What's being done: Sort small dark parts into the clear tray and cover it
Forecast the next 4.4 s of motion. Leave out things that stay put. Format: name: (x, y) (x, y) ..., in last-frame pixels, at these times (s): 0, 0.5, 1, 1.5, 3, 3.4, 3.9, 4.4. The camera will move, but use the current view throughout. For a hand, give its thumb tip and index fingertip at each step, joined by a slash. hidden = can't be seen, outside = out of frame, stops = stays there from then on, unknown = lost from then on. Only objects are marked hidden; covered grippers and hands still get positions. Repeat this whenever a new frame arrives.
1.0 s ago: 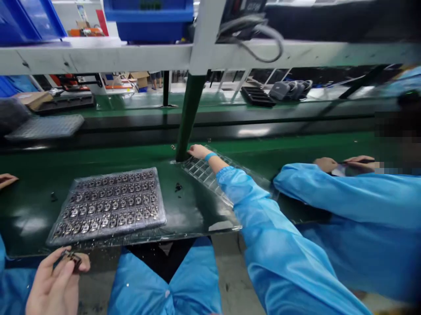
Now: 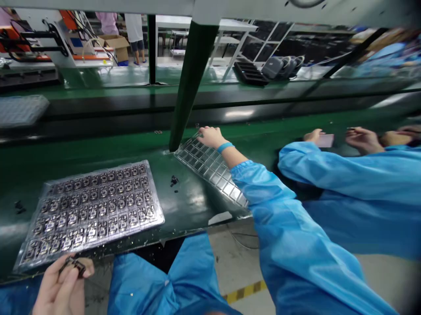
clear plastic tray lid: (216, 170) (220, 178) (229, 181) (227, 180) (221, 185) stops
small black and silver component: (81, 289) (95, 284) (94, 292) (84, 302) (143, 252) (149, 250) (158, 236) (163, 232)
tiny black insert: (176, 192) (176, 192) (176, 192) (176, 192) (183, 199) (183, 202) (158, 241) (163, 230)
right hand: (198, 138)/(199, 134) (244, 168)/(237, 162) (263, 180)/(253, 174) (252, 180)/(248, 173) (185, 199)/(181, 195) (186, 200)/(184, 203) (160, 240)/(167, 237) (163, 231)/(171, 230)

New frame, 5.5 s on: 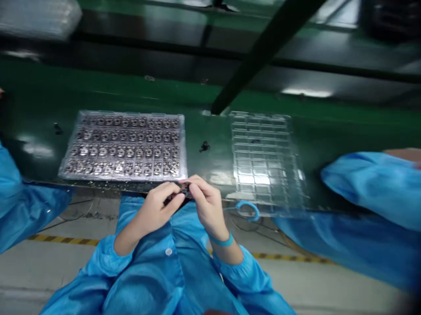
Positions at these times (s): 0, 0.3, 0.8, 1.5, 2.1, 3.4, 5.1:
small black and silver component: (185, 189) (189, 191) (191, 193) (193, 191) (193, 195) (92, 119) hidden
left hand: (184, 193)/(179, 203) (186, 194)/(179, 206) (190, 194)/(182, 207) (191, 194)/(182, 206) (194, 200)/(185, 208) (93, 122)/(85, 126) unknown
right hand: (188, 184)/(180, 190) (196, 185)/(190, 195) (200, 187)/(191, 193) (200, 188)/(196, 198) (197, 188)/(195, 195) (191, 174)/(191, 184) (193, 169)/(193, 177)

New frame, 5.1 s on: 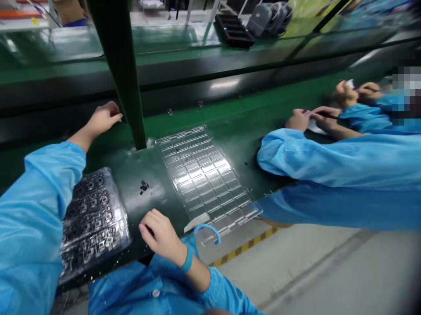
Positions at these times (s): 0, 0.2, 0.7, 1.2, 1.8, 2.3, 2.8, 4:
small black and silver component: hidden (74, 131) (64, 285) outside (69, 311) (103, 281) (119, 271) (119, 270)
tiny black insert: hidden hidden hidden hidden (160, 212) (153, 219) (119, 275) (120, 272)
right hand: (140, 226)/(143, 236) (141, 222)/(142, 229) (147, 196)/(140, 190) (146, 201)/(142, 204) (158, 212)/(157, 209) (154, 218)/(152, 221) (112, 289)/(128, 273) (114, 283)/(133, 265)

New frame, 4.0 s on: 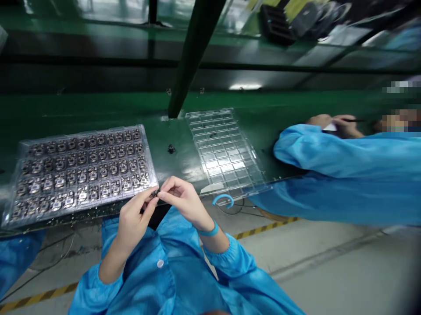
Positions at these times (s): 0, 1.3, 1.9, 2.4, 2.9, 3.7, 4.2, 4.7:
small black and silver component: (155, 194) (160, 193) (161, 194) (171, 199) (160, 206) (32, 159) (28, 155) hidden
left hand: (156, 197)/(158, 188) (159, 198)/(156, 211) (161, 195)/(156, 214) (169, 204)/(162, 216) (161, 218)/(153, 226) (39, 157)/(38, 164) (26, 154)/(25, 148) (46, 162)/(47, 154)
right hand: (157, 195)/(165, 194) (163, 186)/(164, 191) (165, 188)/(165, 196) (168, 196)/(171, 202) (168, 204)/(162, 203) (180, 204)/(179, 211) (196, 204)/(191, 211) (197, 204)/(195, 211)

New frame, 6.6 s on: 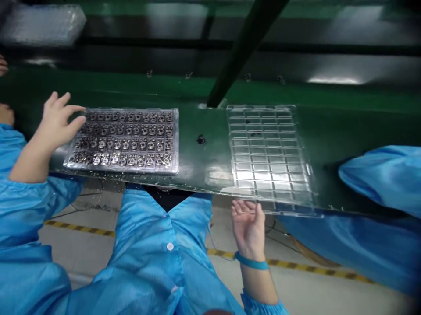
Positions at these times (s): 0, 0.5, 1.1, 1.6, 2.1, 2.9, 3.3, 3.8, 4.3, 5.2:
clear plastic tray lid: (270, 157) (269, 179) (268, 192) (353, 138) (349, 143) (300, 164) (283, 150) (254, 130) (267, 92) (204, 77)
left hand: (87, 114)/(87, 107) (96, 159)/(99, 146) (115, 168)/(117, 159) (121, 163)/(120, 149) (120, 166)/(118, 154) (116, 175)/(118, 163) (93, 165)/(99, 154) (106, 173)/(109, 159) (103, 167)/(106, 151) (135, 129)/(140, 121)
right hand: (258, 203)/(247, 204) (261, 217)/(268, 204) (255, 240)/(262, 228) (253, 224)/(270, 212) (247, 192)/(261, 181) (252, 196)/(264, 186) (244, 189)/(259, 178) (237, 186)/(252, 175) (237, 181)/(251, 168) (219, 166)/(235, 149)

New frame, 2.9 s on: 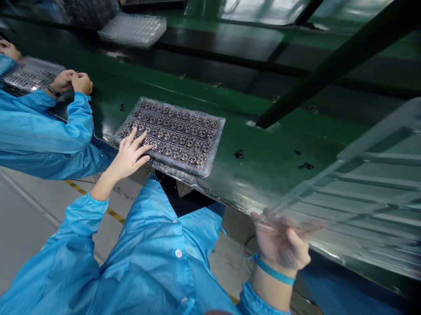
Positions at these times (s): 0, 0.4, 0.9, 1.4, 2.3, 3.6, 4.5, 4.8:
clear plastic tray lid: (372, 197) (354, 180) (328, 155) (363, 122) (304, 91) (274, 94) (172, 131) (164, 123)
left hand: (149, 156)/(152, 148) (136, 140)/(141, 134) (142, 152)/(146, 142) (143, 145)/(148, 133) (179, 123)/(184, 118) (112, 135)/(126, 130) (106, 104)/(116, 101) (120, 106)/(123, 99)
right hand: (282, 225)/(301, 220) (275, 214)/(297, 209) (267, 209)/(290, 203) (269, 203)/(291, 195) (257, 179)/(282, 168) (246, 173)/(266, 160) (231, 141)/(249, 120) (219, 147)/(224, 135)

